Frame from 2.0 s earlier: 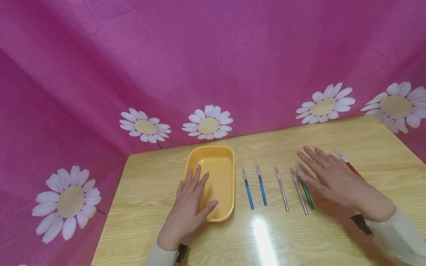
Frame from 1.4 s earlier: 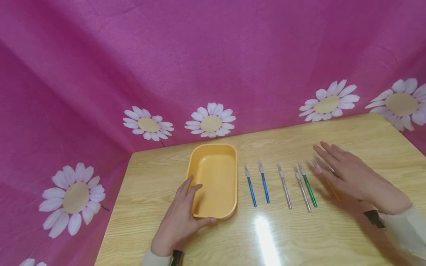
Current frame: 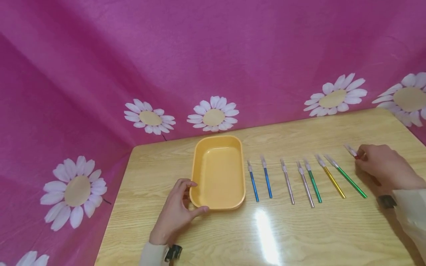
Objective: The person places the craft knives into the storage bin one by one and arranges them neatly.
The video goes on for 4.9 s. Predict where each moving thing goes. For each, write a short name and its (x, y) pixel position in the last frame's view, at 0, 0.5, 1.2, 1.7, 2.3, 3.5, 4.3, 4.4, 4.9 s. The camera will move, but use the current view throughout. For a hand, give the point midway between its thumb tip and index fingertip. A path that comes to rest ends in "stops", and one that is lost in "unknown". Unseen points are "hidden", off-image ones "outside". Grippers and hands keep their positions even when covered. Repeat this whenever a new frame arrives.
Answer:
red craft knife: (362, 160) (360, 159) (248, 152) (207, 168) (204, 178) stops
right hand: (354, 160) (350, 157) (246, 146) (210, 161) (208, 169) (266, 133) (338, 167) (339, 169) (340, 171)

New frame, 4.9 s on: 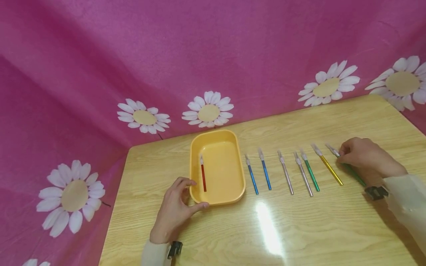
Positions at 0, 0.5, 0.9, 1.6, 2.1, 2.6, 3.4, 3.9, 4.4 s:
green craft knife: (346, 164) (342, 155) (304, 143) (219, 152) (206, 172) stops
right hand: (336, 160) (333, 148) (299, 137) (220, 146) (209, 163) (209, 161) (207, 158) (227, 138) (302, 139)

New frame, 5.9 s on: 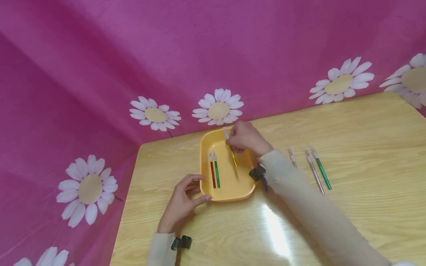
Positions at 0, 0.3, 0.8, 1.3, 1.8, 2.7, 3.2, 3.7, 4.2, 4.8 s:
green craft knife: (322, 168) (322, 168) (322, 168) (322, 168) (322, 168) (323, 169) (327, 169) (273, 164) (223, 160) (224, 169)

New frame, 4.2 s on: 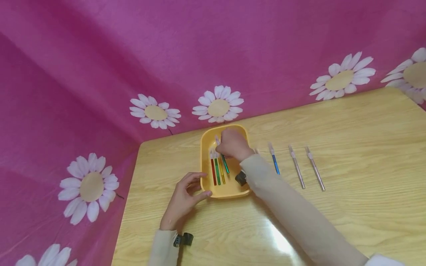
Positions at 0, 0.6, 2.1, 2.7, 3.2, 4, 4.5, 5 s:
green craft knife: (223, 157) (224, 166) stops
silver craft knife: (315, 168) (315, 168) (315, 168) (316, 168) (318, 168) (258, 153) (224, 156) (229, 167)
right hand: (227, 149) (224, 155) (298, 145) (309, 162) (311, 161) (257, 145) (226, 149) (230, 154)

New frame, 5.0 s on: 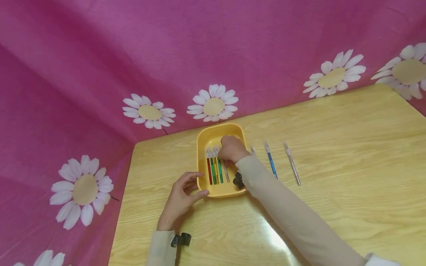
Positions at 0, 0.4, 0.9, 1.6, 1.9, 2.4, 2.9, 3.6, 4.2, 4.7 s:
silver craft knife: (292, 164) (292, 164) (292, 164) (292, 164) (295, 163) (295, 164) (275, 154) (225, 149) (229, 167) (228, 166)
right hand: (225, 153) (225, 153) (228, 144) (284, 151) (291, 157) (291, 158) (273, 147) (228, 142) (225, 153) (224, 153)

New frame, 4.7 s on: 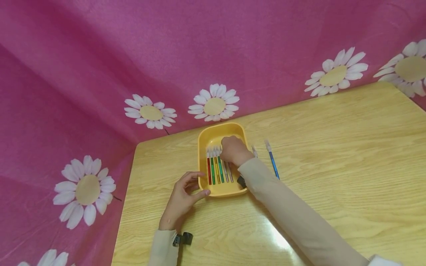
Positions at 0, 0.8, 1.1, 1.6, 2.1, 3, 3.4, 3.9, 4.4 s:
blue craft knife: (273, 160) (273, 160) (273, 160) (277, 161) (275, 161) (236, 147) (233, 165) stops
right hand: (226, 152) (265, 142) (271, 150) (275, 154) (274, 153) (239, 140) (229, 151) (227, 154) (229, 146)

